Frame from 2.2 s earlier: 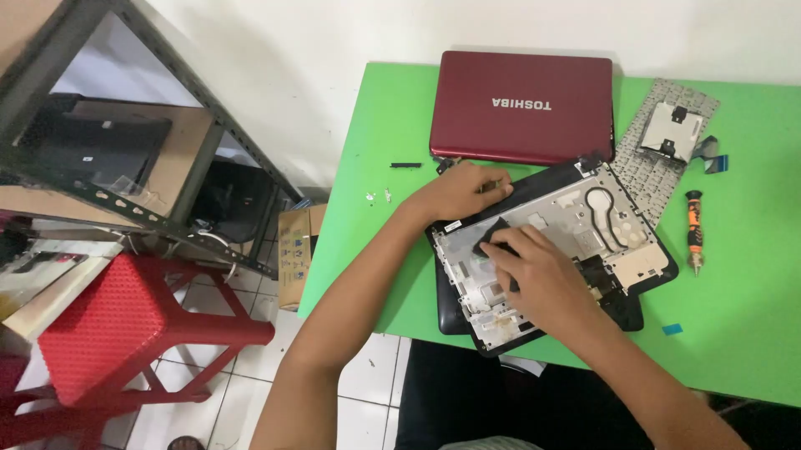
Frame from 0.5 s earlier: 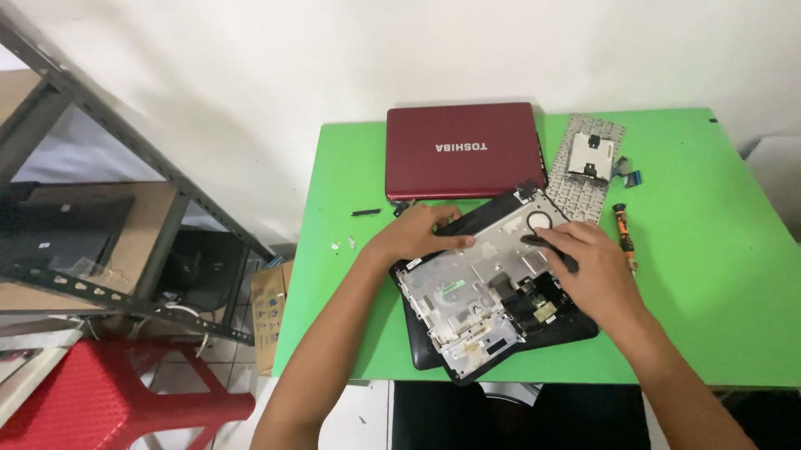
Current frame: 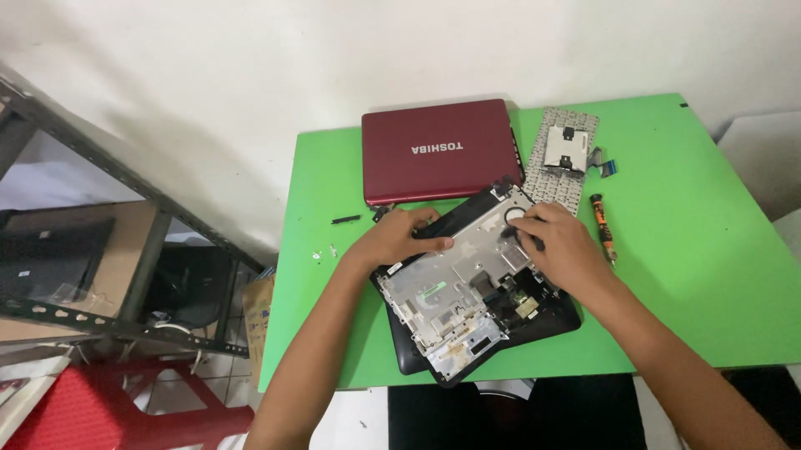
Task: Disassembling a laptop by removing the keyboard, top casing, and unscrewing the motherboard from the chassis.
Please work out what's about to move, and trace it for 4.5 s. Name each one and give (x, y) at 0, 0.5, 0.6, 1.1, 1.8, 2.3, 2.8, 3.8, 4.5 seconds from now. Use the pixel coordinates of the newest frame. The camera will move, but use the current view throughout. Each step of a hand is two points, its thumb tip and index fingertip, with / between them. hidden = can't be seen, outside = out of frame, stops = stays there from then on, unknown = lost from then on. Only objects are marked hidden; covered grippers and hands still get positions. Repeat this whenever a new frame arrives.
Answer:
black cleaning cloth: (523, 235) (533, 242) (530, 235) (530, 241) (529, 227) (524, 223) (505, 222) (482, 256) (471, 252)
right hand: (522, 234)/(514, 230) (539, 249)/(528, 241) (533, 231)/(529, 231) (533, 249)/(538, 248) (529, 223)/(524, 214) (522, 220)/(521, 218) (502, 221)/(500, 222) (478, 253)/(477, 251) (464, 251)/(474, 255)

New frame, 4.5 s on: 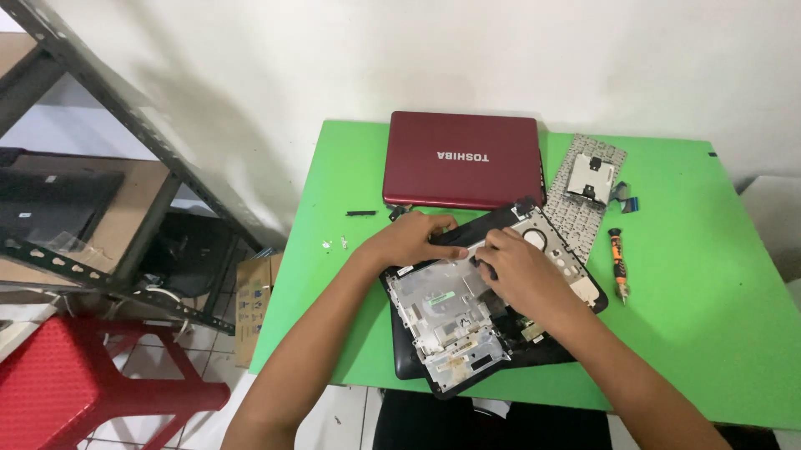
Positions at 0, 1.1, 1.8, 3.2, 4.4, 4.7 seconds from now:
black cleaning cloth: (484, 266) (497, 259) (502, 267) (493, 267) (502, 265) (499, 268)
right hand: (478, 264)/(487, 269) (490, 255)/(487, 252) (496, 267)/(492, 267) (482, 264)/(479, 267) (491, 265)/(491, 265) (485, 267)/(486, 268)

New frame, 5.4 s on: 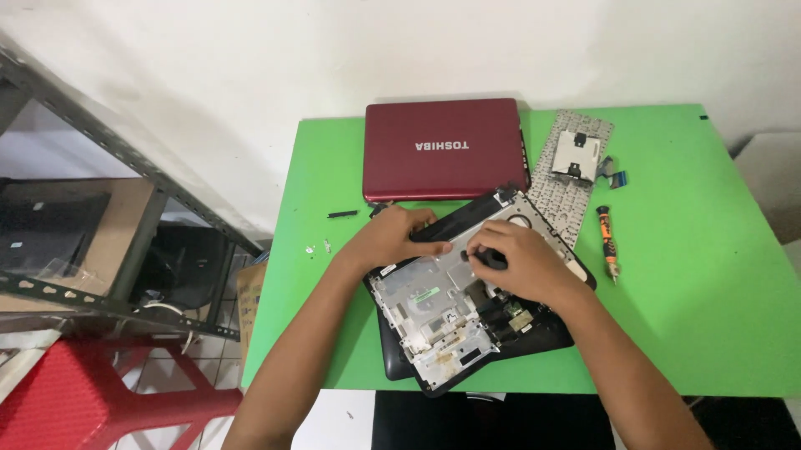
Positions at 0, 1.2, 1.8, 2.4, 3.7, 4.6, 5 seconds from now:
black cleaning cloth: (487, 257) (487, 249) (490, 253) (478, 251) (477, 254) (473, 248) (474, 246)
left hand: (446, 254)/(433, 233) (446, 237)/(450, 210) stops
right hand: (469, 259)/(475, 258) (474, 249)/(471, 245) (477, 253)/(478, 250) (464, 247)/(466, 248) (466, 247)/(464, 249) (460, 243)/(462, 243) (463, 239)/(461, 240)

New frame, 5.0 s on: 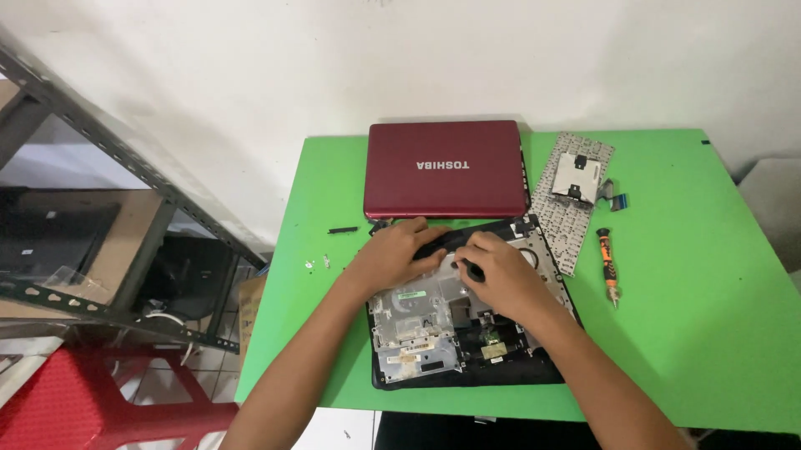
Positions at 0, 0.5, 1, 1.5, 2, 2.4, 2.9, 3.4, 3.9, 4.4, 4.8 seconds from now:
laptop top casing with silver inner plate: (468, 300) (469, 303) (460, 306) (460, 304) (464, 305) (467, 303) (468, 303) (464, 306) (464, 313) (453, 275) (463, 210)
black cleaning cloth: (472, 270) (474, 278) (479, 275) (467, 274) (462, 278) (476, 271) (467, 279) (592, 227) (584, 255) (609, 304) (609, 304)
left hand: (444, 257)/(448, 232) (443, 258)/(447, 235) (442, 259)/(446, 236) (442, 259)/(445, 235) (443, 260)/(444, 237) (443, 257)/(449, 234) (444, 258)/(449, 234) (443, 258)/(445, 235) (436, 247)/(435, 246) (397, 214)/(395, 216) (428, 145)/(422, 143)
right hand: (461, 263)/(459, 263) (465, 272)/(462, 275) (476, 269)/(474, 269) (466, 270)/(462, 270) (460, 276)/(458, 275) (468, 269)/(465, 267) (460, 275)/(458, 275) (566, 216)/(576, 218) (551, 234)/(560, 225) (593, 203)/(577, 209) (551, 236)/(538, 222)

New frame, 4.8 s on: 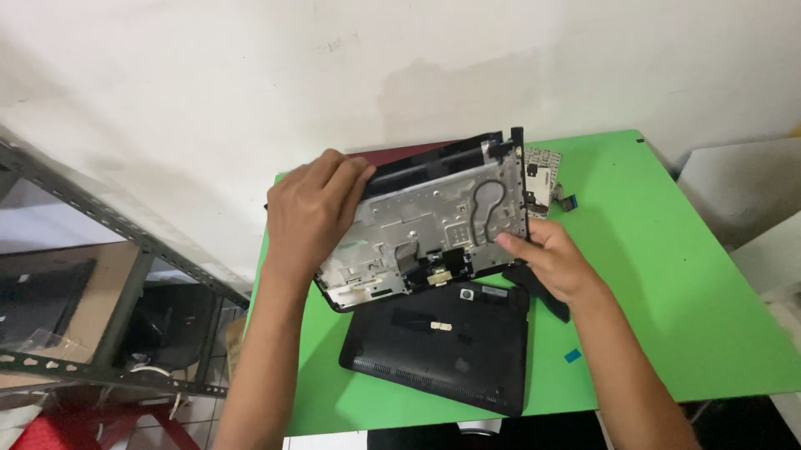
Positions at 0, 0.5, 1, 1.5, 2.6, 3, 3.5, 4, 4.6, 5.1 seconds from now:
laptop top casing with silver inner plate: (413, 225) (565, 152) (570, 187) (559, 188) stops
red Toshiba laptop: (394, 154) (394, 154) (394, 154) (394, 154) (407, 196) (413, 188) (405, 180) (396, 172) (406, 174) (410, 183)
orange and black screwdriver: (562, 263) (562, 263) (562, 263) hidden (579, 276) (604, 292) (554, 245) (439, 223) (441, 234) (471, 231)
left hand: (369, 171)/(364, 171) (434, 312)/(428, 263) (409, 329)/(386, 290) (379, 254)/(353, 212) (352, 225)/(349, 208) (347, 195)/(350, 191) (308, 150)/(318, 151) (319, 142)/(316, 131) (322, 135)/(319, 135) (326, 137)/(326, 141)
right hand: (502, 238)/(489, 227) (622, 203)/(621, 194) (607, 226)/(603, 228) (563, 227)/(559, 251) (574, 271)/(582, 255) (600, 275)/(586, 281) (562, 231)/(545, 243) (434, 236)/(430, 223) (439, 237)/(434, 234) (459, 240)/(451, 225)

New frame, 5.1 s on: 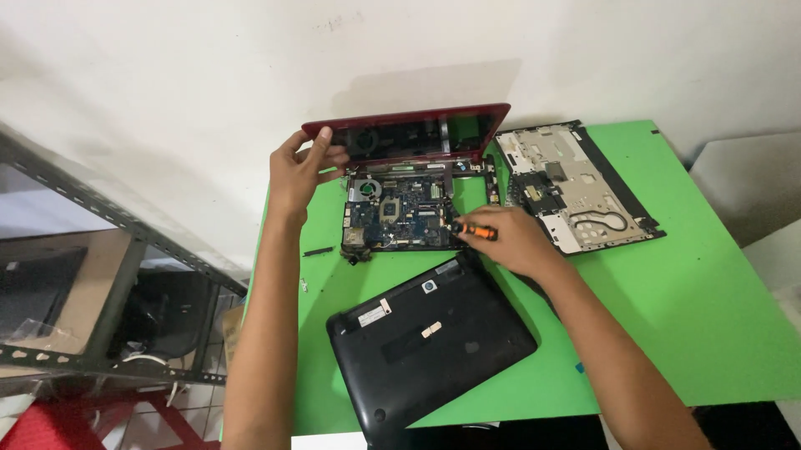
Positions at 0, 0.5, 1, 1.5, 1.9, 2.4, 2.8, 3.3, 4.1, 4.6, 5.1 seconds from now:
orange and black screwdriver: (479, 231) (502, 201) (486, 218) (485, 216) (490, 222) (501, 212) (513, 190) (524, 181) (521, 187) (514, 190) (505, 199)
left hand: (329, 129)/(329, 133) (333, 147)/(336, 156) (329, 125)/(332, 134) (350, 206)/(320, 182) (350, 233)/(343, 213) (370, 236)/(366, 215) (390, 259)/(387, 252) (453, 251)/(464, 224) (460, 244)/(456, 236) (454, 234)/(450, 231) (454, 235)/(449, 232)
right hand: (467, 239)/(458, 224) (485, 203)/(497, 182) (466, 233)/(479, 203) (469, 233)/(481, 207) (478, 237)/(485, 209) (479, 240)/(496, 207) (507, 204)/(501, 189) (520, 187)/(518, 183) (514, 193)/(509, 191) (510, 199)/(507, 200) (499, 209)/(498, 210)

